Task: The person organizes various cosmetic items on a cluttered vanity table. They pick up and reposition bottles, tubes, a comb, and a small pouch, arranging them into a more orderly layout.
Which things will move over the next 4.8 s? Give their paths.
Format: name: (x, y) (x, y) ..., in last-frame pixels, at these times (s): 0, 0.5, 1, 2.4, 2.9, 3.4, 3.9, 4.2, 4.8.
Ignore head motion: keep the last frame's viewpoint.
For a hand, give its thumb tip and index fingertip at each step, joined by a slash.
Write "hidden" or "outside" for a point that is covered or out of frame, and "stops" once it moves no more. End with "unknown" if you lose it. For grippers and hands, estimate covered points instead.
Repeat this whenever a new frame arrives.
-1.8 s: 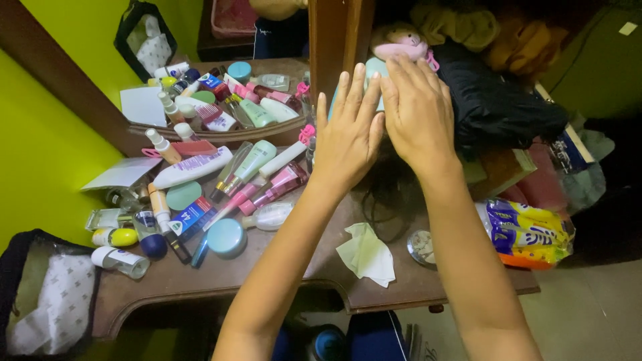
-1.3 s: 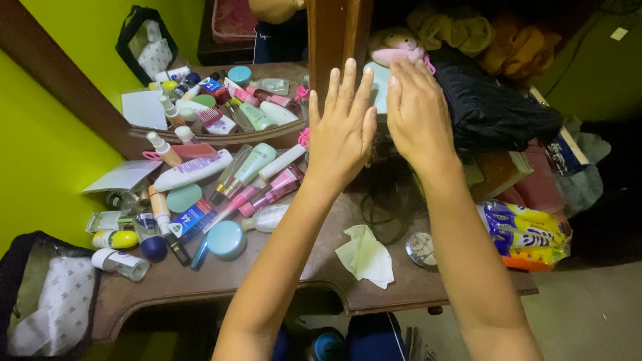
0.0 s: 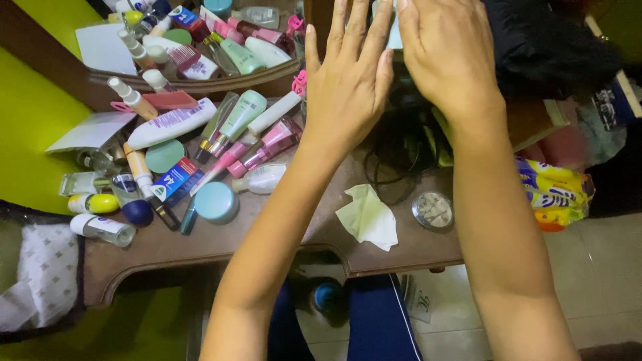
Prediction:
left hand: (387, 54)/(388, 1) (388, 57)/(388, 11) (386, 72)/(383, 63) (273, 101)/(277, 101) (261, 108)/(263, 103) (273, 127)/(253, 115) (252, 121)/(251, 116) (238, 116)/(239, 113) (174, 134)/(158, 133)

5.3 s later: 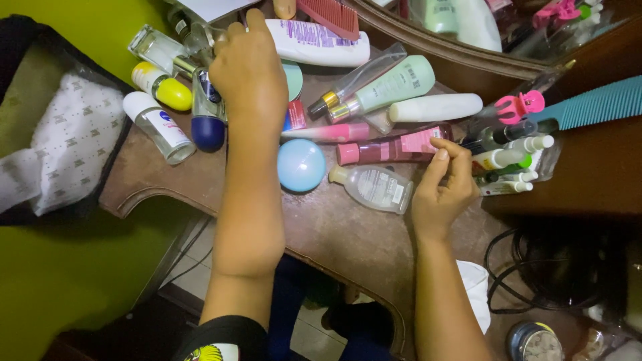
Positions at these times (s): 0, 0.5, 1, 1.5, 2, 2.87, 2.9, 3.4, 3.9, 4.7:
pink comb: (326, 13) (326, 13) (326, 13) (326, 13) (326, 13) (326, 13) (320, 0) (384, 34) (481, 136) (515, 182)
peach spray bottle with white cap: (285, 8) (285, 8) (285, 8) (285, 8) (285, 8) (285, 8) (285, 8) outside outside outside
left hand: (255, 58)/(254, 28) (256, 66)/(245, 21) (312, 76)/(304, 54) (252, 57)/(253, 27) (254, 74)/(254, 29) (327, 61)/(360, 37) (327, 61)/(357, 43) (445, 82)/(434, 90) (500, 191)/(524, 202) (466, 174)/(504, 157)
right hand: (446, 154)/(436, 142) (447, 154)/(436, 142) (445, 155)/(435, 143) (445, 154)/(434, 142) (446, 154)/(434, 142) (443, 152)/(434, 141) (443, 152)/(434, 142) (443, 152)/(455, 136) (452, 170)/(477, 155) (512, 215)/(519, 205)

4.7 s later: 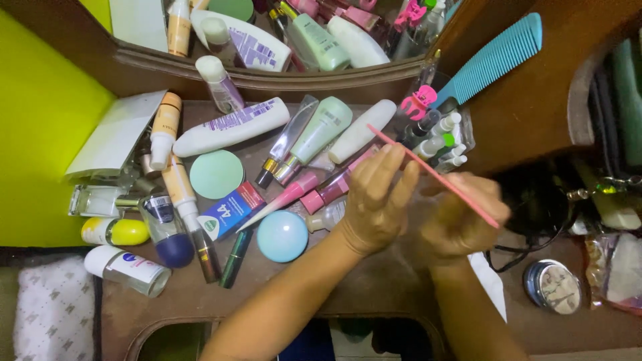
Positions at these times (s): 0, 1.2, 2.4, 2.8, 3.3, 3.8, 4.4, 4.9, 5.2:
pink comb: (439, 178) (524, 57) (540, 111) (464, 132) (439, 117) (533, 71) (503, 47) (476, 57) (469, 58)
left hand: (403, 184)/(420, 162) (414, 167)/(430, 139) (415, 165)/(428, 142) (405, 170)/(396, 161) (381, 163)/(376, 140) (419, 169)/(406, 132) (426, 179)/(435, 140) stops
right hand: (453, 201)/(456, 188) (551, 71)/(587, 58) (549, 179)/(572, 121) (499, 170)/(508, 133) (512, 114)/(538, 114) (625, 121)/(625, 67) (555, 77)/(547, 27) (510, 88)/(504, 45) (512, 86)/(514, 38)

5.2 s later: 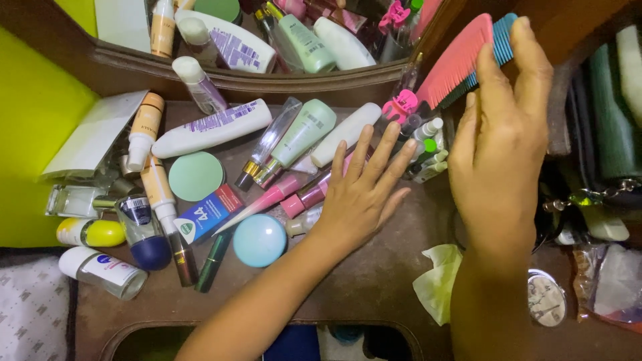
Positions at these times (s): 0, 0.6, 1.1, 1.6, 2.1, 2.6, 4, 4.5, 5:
left hand: (407, 186)/(413, 145) (406, 187)/(412, 145) (406, 187)/(410, 145) (405, 188)/(409, 145) (385, 169)/(385, 131) (367, 184)/(374, 165) (265, 212)/(252, 213) (203, 230)/(176, 213) (223, 223)/(185, 213)
right hand: (484, 93)/(485, 43) (449, 97)/(439, 40) (421, 95)/(452, 37) (427, 93)/(438, 43) (403, 109)/(399, 81) (378, 150)/(343, 124) (250, 225)/(247, 214) (231, 253)/(219, 239) (281, 243)/(270, 235)

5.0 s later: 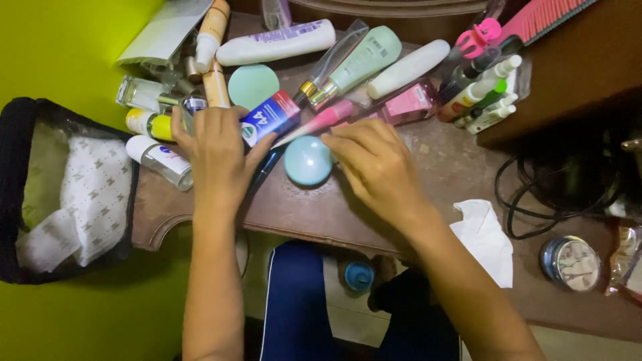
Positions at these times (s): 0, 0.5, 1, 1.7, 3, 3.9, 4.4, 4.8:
blue Vicks 44 box: (269, 118) (395, 110) (501, 107) (468, 134) (488, 123) (484, 120) stops
left hand: (275, 133)/(243, 115) (419, 137)/(409, 95) (492, 152)/(484, 108) (468, 154)/(458, 109) (475, 161)/(466, 115) (473, 161)/(468, 114) (468, 160)/(467, 114) (447, 172)/(436, 153)
right hand: (334, 151)/(326, 140) (404, 134)/(423, 87) (468, 134)/(515, 83) (474, 155)/(469, 117) (486, 160)/(492, 165) (489, 169)/(467, 159) (465, 172)/(460, 176) (431, 147)/(450, 137)

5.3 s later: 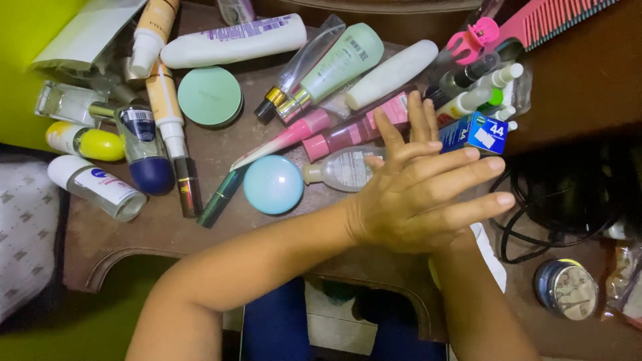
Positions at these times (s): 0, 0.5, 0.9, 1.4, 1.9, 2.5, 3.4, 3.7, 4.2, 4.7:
small white bottle: (392, 74) (396, 81) (418, 80) (418, 80) (427, 88) (428, 86) (391, 97) (393, 96) (406, 96) (364, 130)
mint green tube: (338, 65) (338, 65) (312, 83) (363, 59) (364, 79) (358, 113) (329, 119) stops
translucent dark pink tube: (361, 127) (325, 149) (300, 150) (338, 156) (342, 157) (342, 163) (355, 167) stops
slim pink and white tube: (286, 138) (275, 130) (270, 129) (264, 129) (266, 127) (256, 134) (261, 134) stops
plastic-wrapped vial with black and gold cap: (300, 68) (300, 68) (295, 70) (294, 82) (302, 75) (306, 71) (298, 77) stops
clear sanitizer bottle: (347, 168) (332, 185) (355, 195) (389, 211) stops
round light blue jar: (273, 185) (257, 193) (237, 178) (233, 165) stops
left hand: (449, 189)/(468, 167) (445, 194)/(488, 168) (396, 81)/(402, 51) (360, 83)/(358, 43) (374, 65)/(344, 59) (370, 72)/(349, 72) (368, 100)/(389, 85) (377, 99)/(392, 84) (364, 59)/(385, 26) (316, 33)/outside
right hand: (385, 158)/(400, 112) (373, 165)/(384, 119) (367, 170)/(376, 124) (377, 163)/(380, 133) (377, 162)/(379, 133) (375, 162)/(380, 114) (381, 166)/(375, 131) (381, 161)/(379, 132) (409, 151)/(398, 115) (367, 184)/(353, 150)

